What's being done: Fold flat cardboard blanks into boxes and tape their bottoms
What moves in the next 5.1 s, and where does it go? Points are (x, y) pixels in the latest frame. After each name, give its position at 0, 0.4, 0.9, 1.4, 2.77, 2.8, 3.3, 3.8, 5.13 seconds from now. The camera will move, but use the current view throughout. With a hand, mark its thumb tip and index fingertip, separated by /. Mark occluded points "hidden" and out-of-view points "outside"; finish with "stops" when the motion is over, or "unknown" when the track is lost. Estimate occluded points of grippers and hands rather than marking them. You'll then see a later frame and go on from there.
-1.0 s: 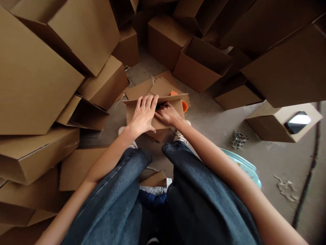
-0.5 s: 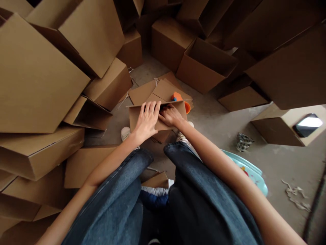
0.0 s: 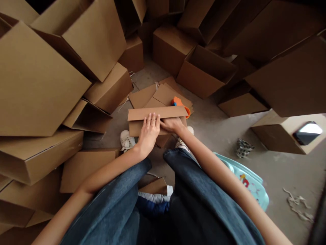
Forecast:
left hand: (154, 129)/(159, 115) (154, 129)/(158, 115) (154, 128)/(158, 114) (154, 129)/(161, 114) (142, 117)/(125, 106) (143, 117)/(125, 105) (147, 116)/(130, 104) (149, 117)/(134, 104) (147, 114)/(132, 105)
right hand: (157, 120)/(159, 119) (158, 122)/(162, 124) (165, 125)/(159, 122) (162, 115)/(160, 105) (161, 116)/(160, 104) (161, 116)/(160, 104) (161, 109)/(160, 101) (158, 110)/(159, 108) (167, 139)/(167, 119)

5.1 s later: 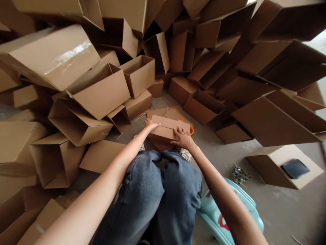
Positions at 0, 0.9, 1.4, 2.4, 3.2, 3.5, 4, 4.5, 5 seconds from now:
left hand: (160, 122)/(151, 114) (162, 143)/(165, 126) (156, 142)/(164, 128) stops

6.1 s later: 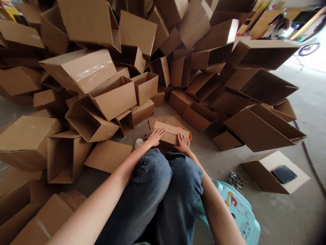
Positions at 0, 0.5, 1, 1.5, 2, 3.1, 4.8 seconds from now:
left hand: (158, 142)/(166, 131) (158, 142)/(166, 131) (158, 142)/(167, 130) (160, 142)/(168, 130) (163, 132)/(161, 125) (161, 129)/(158, 127) (170, 128)/(165, 127)

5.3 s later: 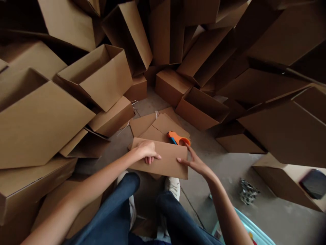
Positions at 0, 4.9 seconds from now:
orange and blue tape dispenser: (179, 140) (166, 156)
left hand: (161, 158)/(152, 163) (144, 145)/(145, 162)
right hand: (179, 155)/(183, 143) (167, 140)/(174, 153)

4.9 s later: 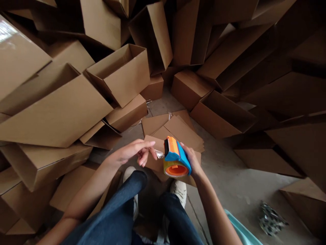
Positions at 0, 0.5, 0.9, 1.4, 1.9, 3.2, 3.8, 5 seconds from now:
orange and blue tape dispenser: (176, 159) (177, 159) (189, 157) (172, 156) (165, 158) (170, 159) (178, 163) (174, 160)
left hand: (157, 143)/(156, 161) (157, 149)/(150, 154) (160, 153)/(152, 151) (154, 150)/(152, 151) (142, 138)/(148, 152) (135, 144)/(129, 149) (114, 141)/(108, 146) (128, 146)/(118, 147)
right hand: (179, 143)/(186, 157) (182, 145)/(180, 152) (194, 144)/(192, 150) (178, 143)/(187, 158) (173, 145)/(173, 159) (174, 165)/(169, 147) (188, 167)/(179, 152) (184, 165)/(175, 150)

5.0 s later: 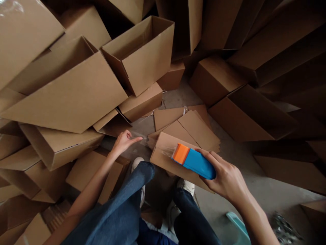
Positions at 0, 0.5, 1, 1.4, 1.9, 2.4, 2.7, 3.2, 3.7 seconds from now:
left hand: (141, 138)/(130, 138) (146, 140)/(137, 140) (153, 143)/(147, 144) (153, 143)/(149, 143) (153, 134)/(158, 136) (152, 125)/(158, 124) (159, 126)/(162, 122) (162, 123)/(164, 123) (165, 123)/(163, 121)
right hand: (205, 168)/(196, 151) (205, 168)/(196, 150) (204, 168)/(196, 150) (203, 167)/(195, 149) (203, 168)/(194, 149) (204, 167)/(194, 149) (206, 168)/(195, 149) (204, 170)/(195, 148) (198, 169)/(191, 147)

